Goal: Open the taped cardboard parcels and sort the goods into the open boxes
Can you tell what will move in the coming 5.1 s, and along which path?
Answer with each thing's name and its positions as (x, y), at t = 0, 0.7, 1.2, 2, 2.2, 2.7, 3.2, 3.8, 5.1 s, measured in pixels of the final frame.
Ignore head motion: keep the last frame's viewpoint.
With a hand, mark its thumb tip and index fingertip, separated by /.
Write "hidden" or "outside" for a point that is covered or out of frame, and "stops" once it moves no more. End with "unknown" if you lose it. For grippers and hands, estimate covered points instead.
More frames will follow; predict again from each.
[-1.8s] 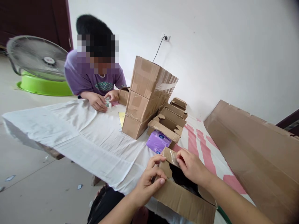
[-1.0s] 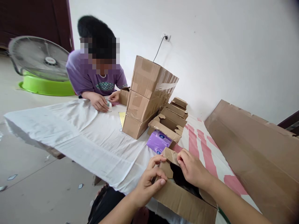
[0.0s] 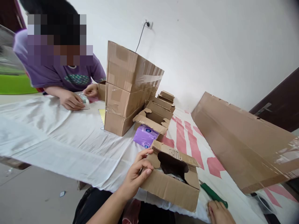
small cardboard box with notched flaps: (172, 177) (172, 177) (172, 175) (175, 174) (176, 171) (177, 172) (175, 168) (176, 172) (166, 161)
blue and yellow snack packet: hidden hidden hidden hidden hidden (175, 175) (175, 175) (170, 173) (183, 173)
left hand: (149, 169)/(152, 171) (149, 169)/(152, 154) (148, 171)/(151, 147) (154, 182)/(153, 151) (158, 183)/(156, 154) (143, 173)/(149, 148) (156, 183)/(150, 147) (155, 186)/(150, 147) (149, 178)/(142, 144)
right hand: (211, 205)/(209, 210) (213, 204)/(209, 201) (214, 187)/(211, 193) (191, 172)/(190, 160) (193, 171)/(194, 158) (198, 159)/(201, 153) (193, 158)/(192, 152) (173, 173)/(168, 174) (200, 178)/(193, 169)

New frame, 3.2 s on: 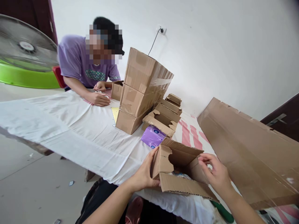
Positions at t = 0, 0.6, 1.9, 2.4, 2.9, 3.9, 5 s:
small cardboard box with notched flaps: (181, 171) (181, 176) (171, 166) (181, 171) (211, 197) (262, 209) (260, 196)
blue and yellow snack packet: (182, 176) (176, 176) (192, 176) hidden hidden (167, 195) (169, 196)
left hand: (162, 184)/(158, 147) (161, 187)/(158, 148) (155, 178)/(151, 144) (146, 157)/(143, 141) (145, 156)/(143, 145) stops
right hand: (200, 163)/(199, 157) (179, 176)/(173, 177) (208, 184)/(201, 174) unknown

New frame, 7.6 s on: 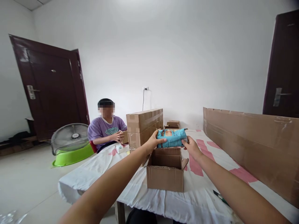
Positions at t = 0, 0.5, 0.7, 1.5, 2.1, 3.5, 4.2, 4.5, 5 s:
blue and yellow snack packet: (171, 138) (177, 197) (165, 184) (160, 180) (161, 177) (161, 178) (161, 178) (161, 178) (164, 174)
left hand: (168, 138)/(163, 132) (166, 210)/(167, 187) (156, 191)/(155, 181) (150, 183)/(141, 169) (151, 181)/(145, 173) (151, 182)/(145, 174) (151, 182)/(146, 174) (153, 187)/(150, 180) (164, 180)/(164, 168)
right hand: (180, 139)/(181, 138) (186, 210)/(182, 190) (177, 193)/(179, 178) (173, 187)/(176, 184) (175, 186)/(175, 188) (175, 189)/(174, 189) stops

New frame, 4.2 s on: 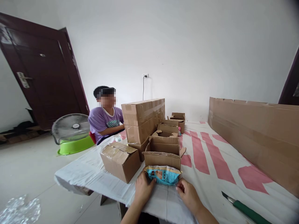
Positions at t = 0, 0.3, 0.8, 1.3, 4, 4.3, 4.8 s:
blue and yellow snack packet: (163, 175) (163, 176) (166, 171) (166, 167) (153, 163) stops
taped cardboard parcel: (121, 162) (121, 162) (121, 162) (121, 162) (164, 215) (155, 214) (149, 210)
green utility knife: (246, 210) (246, 210) (246, 210) (246, 210) (246, 210) (242, 209) (213, 163)
left hand: (151, 179)/(146, 170) (154, 188)/(150, 179) (166, 179)/(165, 165) (165, 174)/(166, 162) (157, 184)/(157, 172) (149, 179)/(155, 163) (151, 180)/(156, 165)
right hand: (178, 188)/(177, 188) (176, 186)/(178, 190) (176, 187)/(177, 190) (177, 187)/(177, 190) (199, 178)/(198, 180) (240, 206)/(232, 198) (215, 164)/(206, 153)

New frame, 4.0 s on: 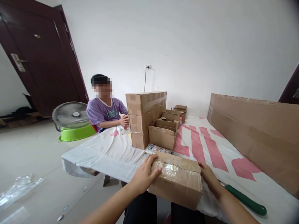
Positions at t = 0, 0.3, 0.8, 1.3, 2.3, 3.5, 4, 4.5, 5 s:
green utility knife: (244, 199) (231, 191) (209, 152) (172, 155) (177, 161) (236, 187) stops
left hand: (160, 166)/(159, 157) (152, 162)/(157, 150) (153, 163)/(158, 151) (152, 163)/(157, 151) (153, 163)/(157, 151) (152, 163)/(156, 153) stops
right hand: (197, 165)/(195, 166) (230, 189)/(224, 183) (212, 153)/(205, 144) (168, 159)/(159, 156) (178, 161)/(168, 160) (220, 173)/(215, 169) (170, 165)/(167, 158) (170, 161)/(168, 161) (175, 163)/(174, 167)

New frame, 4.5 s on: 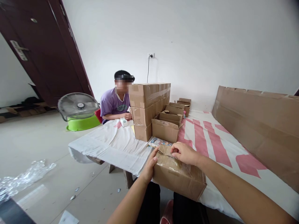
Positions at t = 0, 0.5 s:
right hand: (174, 155)/(172, 154) (179, 157)/(177, 161)

